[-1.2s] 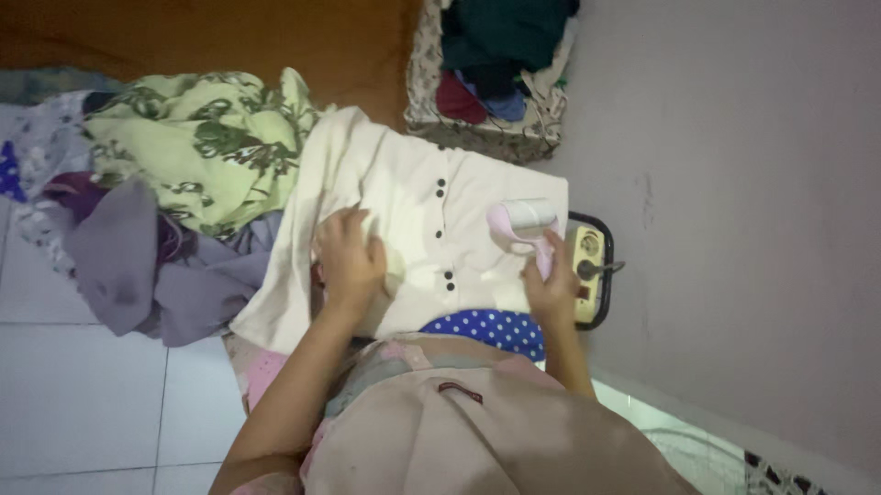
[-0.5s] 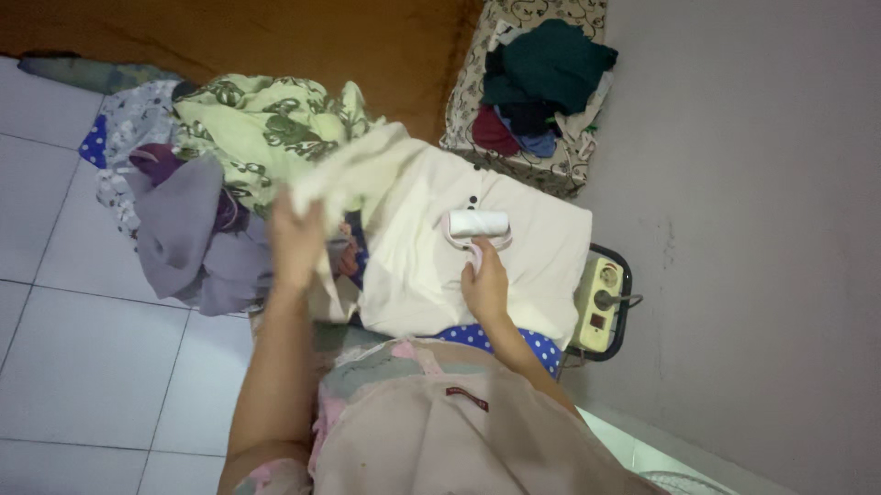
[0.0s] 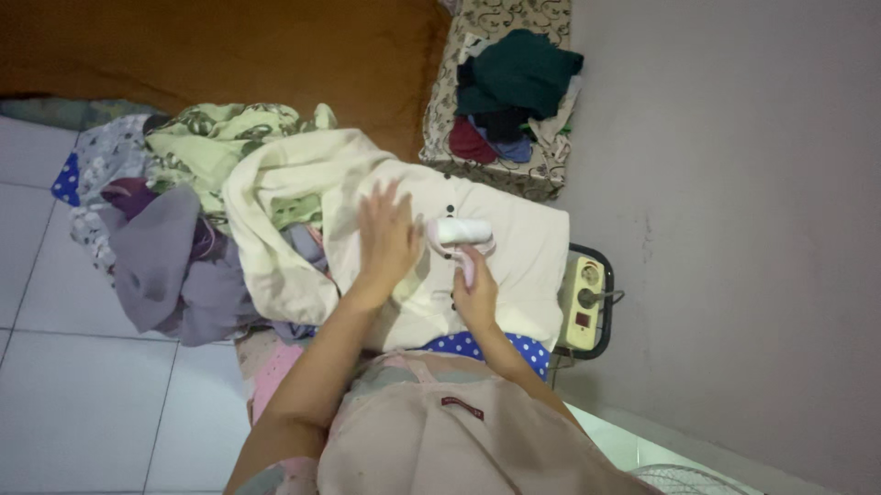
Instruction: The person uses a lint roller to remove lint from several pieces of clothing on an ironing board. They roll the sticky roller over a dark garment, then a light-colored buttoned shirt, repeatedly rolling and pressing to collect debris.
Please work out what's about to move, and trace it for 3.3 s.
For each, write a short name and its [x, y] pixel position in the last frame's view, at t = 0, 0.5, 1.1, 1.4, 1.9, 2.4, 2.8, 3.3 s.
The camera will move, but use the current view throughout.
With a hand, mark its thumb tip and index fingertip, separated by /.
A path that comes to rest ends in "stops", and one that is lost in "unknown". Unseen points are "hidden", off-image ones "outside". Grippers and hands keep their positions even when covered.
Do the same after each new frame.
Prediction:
pink lint roller: [463, 239] [496, 239] [492, 240] stops
left hand: [411, 228]/[401, 196] [420, 250]/[405, 214] [418, 252]/[403, 218] [417, 253]/[403, 219] [417, 253]/[403, 220] [418, 253]/[404, 220] [417, 252]/[399, 219] [413, 252]/[388, 227]
right hand: [463, 271]/[470, 249] [485, 267]/[499, 250] [480, 268]/[495, 249] [479, 268]/[494, 249] stops

